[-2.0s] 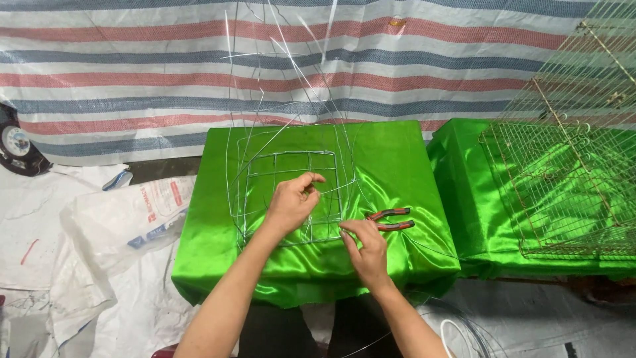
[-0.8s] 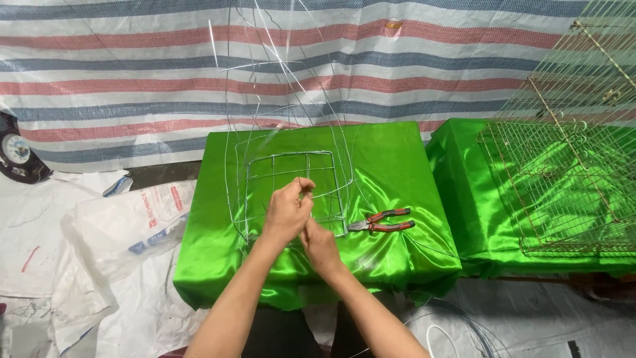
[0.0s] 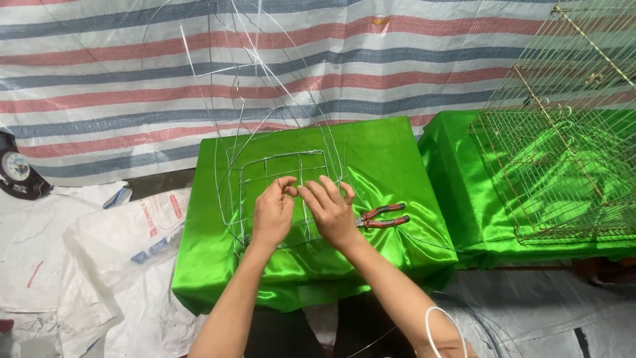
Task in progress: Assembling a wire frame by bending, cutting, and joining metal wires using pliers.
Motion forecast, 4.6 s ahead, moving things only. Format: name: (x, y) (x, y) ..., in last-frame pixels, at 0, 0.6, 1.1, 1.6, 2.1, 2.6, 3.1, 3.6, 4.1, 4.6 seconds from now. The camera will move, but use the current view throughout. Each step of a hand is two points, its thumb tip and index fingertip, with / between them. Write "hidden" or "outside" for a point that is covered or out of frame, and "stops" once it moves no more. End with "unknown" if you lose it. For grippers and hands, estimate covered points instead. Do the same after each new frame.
silver wire cage frame: (281, 159) (278, 159) (277, 163) (276, 164) (274, 164) (267, 166) (268, 166) (270, 164) (264, 167) (259, 168)
left hand: (286, 200)/(295, 183) (291, 202)/(290, 177) (245, 239)/(245, 231) (278, 210)/(278, 211) (187, 235)/(184, 222) (238, 226)/(224, 219) (250, 224)/(231, 216) (237, 225)/(241, 225) (235, 224)/(240, 220) (232, 224)/(212, 216)
right hand: (311, 195)/(301, 190) (310, 192)/(302, 189) (315, 194)/(295, 192) (310, 197)/(300, 201) (312, 202)/(295, 199) (271, 212)/(262, 214) (253, 215)/(251, 217) (231, 220)/(231, 195) (230, 210)/(230, 212) (279, 201)/(270, 197)

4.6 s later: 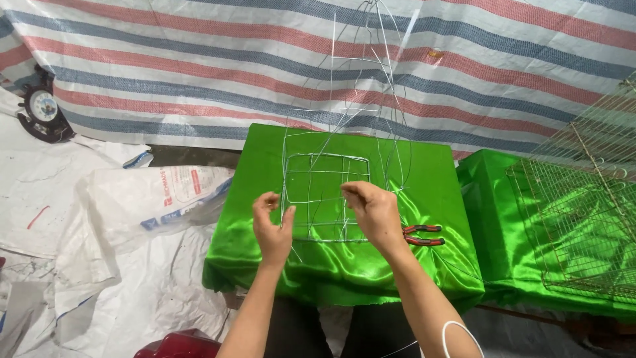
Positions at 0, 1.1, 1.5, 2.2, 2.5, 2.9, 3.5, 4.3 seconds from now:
red and black pliers: (413, 235) (413, 235) (413, 235) (413, 235) (413, 235) (413, 235) (407, 233) (438, 250)
left hand: (291, 207)/(275, 194) (316, 202)/(325, 208) (313, 197)/(323, 209) (311, 197)/(318, 214) (311, 196)/(319, 212) (312, 195)/(321, 206) (314, 204)/(323, 208) (330, 212)/(330, 207)
right hand: (349, 194)/(342, 188) (332, 202)/(335, 204) (327, 228)/(329, 236) (333, 202)/(332, 205) (334, 203)/(332, 206) (332, 195)/(333, 204) (410, 233)/(414, 230) (437, 266)/(429, 250)

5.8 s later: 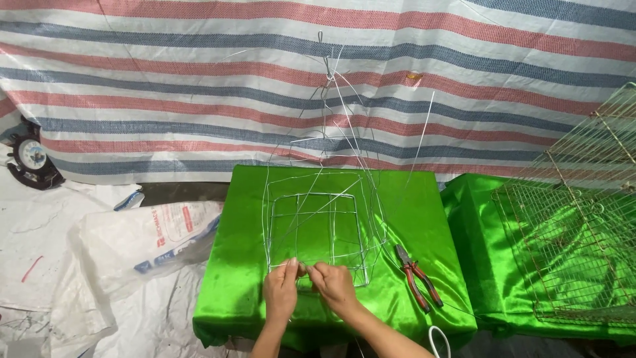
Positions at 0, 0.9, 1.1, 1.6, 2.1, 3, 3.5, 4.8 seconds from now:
red and black pliers: (414, 272) (414, 272) (412, 269) (426, 271) (439, 263) (320, 237) (315, 243) (337, 279)
left hand: (295, 260)/(306, 273) (300, 262)/(306, 265) (294, 259)/(305, 262) (305, 265)/(310, 257) (296, 257)/(310, 261) (294, 256)/(311, 264) stops
right hand: (310, 266)/(314, 285) (349, 282)/(348, 263) (404, 274)/(420, 278) (426, 270)/(423, 269) (436, 297)/(444, 283) (331, 245)/(341, 237) (335, 246)/(340, 235) (362, 311)/(344, 290)

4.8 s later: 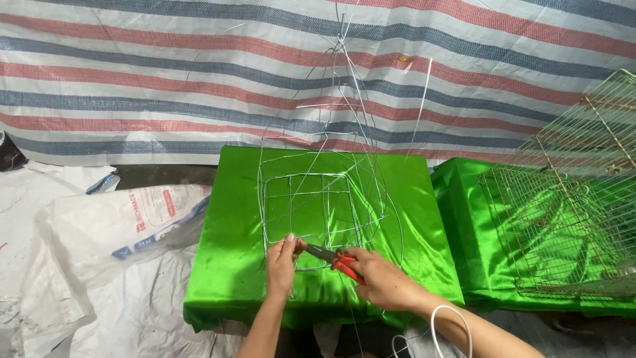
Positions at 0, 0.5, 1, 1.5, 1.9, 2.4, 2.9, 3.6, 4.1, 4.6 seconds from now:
red and black pliers: (338, 261) (326, 263) (336, 256) (333, 253) (332, 252) (322, 269) (318, 269) (320, 269) (327, 267) (341, 256)
left hand: (293, 237)/(307, 249) (294, 238)/(305, 251) (291, 237)/(303, 252) (290, 237)/(303, 237) (294, 238)/(305, 248) (290, 239)/(304, 250) (291, 239)/(307, 250) (296, 249)/(310, 246) (300, 249)/(308, 244) (294, 246)/(300, 239)
right hand: (363, 291)/(344, 272) (337, 296)/(331, 273) (349, 288)/(341, 282) (350, 278)/(348, 275) (342, 257)/(347, 269) (336, 288)/(331, 273) (333, 290)/(330, 280) (333, 292)/(331, 290) (335, 300)/(325, 277) (365, 270)/(349, 258)

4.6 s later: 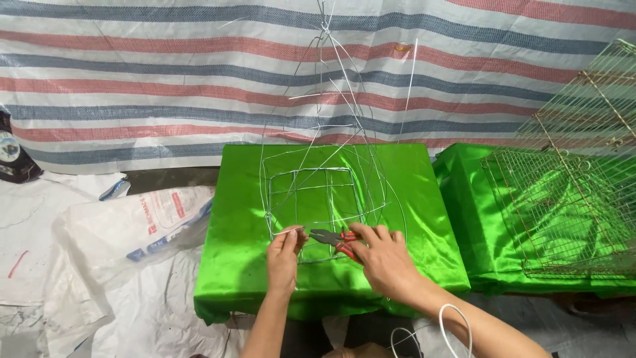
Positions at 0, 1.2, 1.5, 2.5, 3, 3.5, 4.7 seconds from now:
red and black pliers: (341, 241) (333, 243) (336, 239) (326, 257) (317, 257) (318, 254) (330, 252)
left hand: (296, 235)/(302, 228) (299, 231)/(309, 235) (305, 235)/(316, 238) (309, 241)/(314, 231) (306, 243)/(308, 225) (306, 240)/(306, 223) (309, 240)/(319, 236)
right hand: (366, 255)/(350, 244) (355, 264)/(340, 262) (365, 254)/(359, 259) (332, 294)/(339, 278) (329, 289)/(330, 281) (324, 290)/(324, 276) (343, 285)/(349, 288)

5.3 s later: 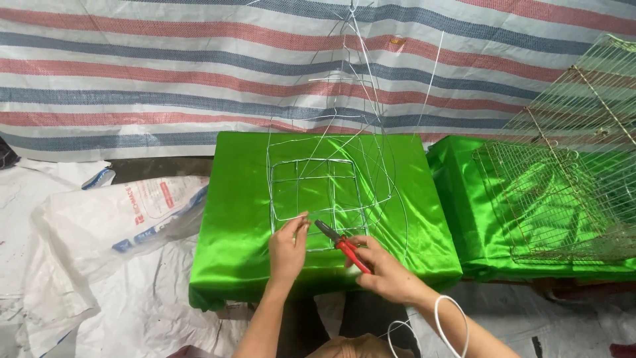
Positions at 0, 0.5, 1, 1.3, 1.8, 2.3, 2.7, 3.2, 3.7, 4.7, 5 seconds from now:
red and black pliers: (343, 244) (321, 264) (315, 265) (310, 261) (316, 261) (318, 261) (315, 263) (312, 261) stops
silver wire cage frame: (327, 162) (329, 163) (332, 169) stops
left hand: (306, 226)/(308, 215) (320, 217)/(312, 226) (322, 215)/(313, 225) (330, 215)/(312, 226) (334, 216)/(322, 218) (332, 212)/(317, 221) (329, 213)/(316, 219) (332, 215)/(319, 228) (329, 214)/(319, 219) (329, 209)/(317, 221) (318, 210)/(319, 209)
right hand: (361, 280)/(346, 271) (332, 308)/(318, 279) (324, 306)/(310, 278) (316, 298)/(308, 268) (325, 309)/(305, 275) (327, 310)/(309, 277) (326, 312)/(305, 276) (322, 310)/(301, 274) (319, 310)/(299, 275) (307, 299)/(310, 286) (313, 301)/(305, 273)

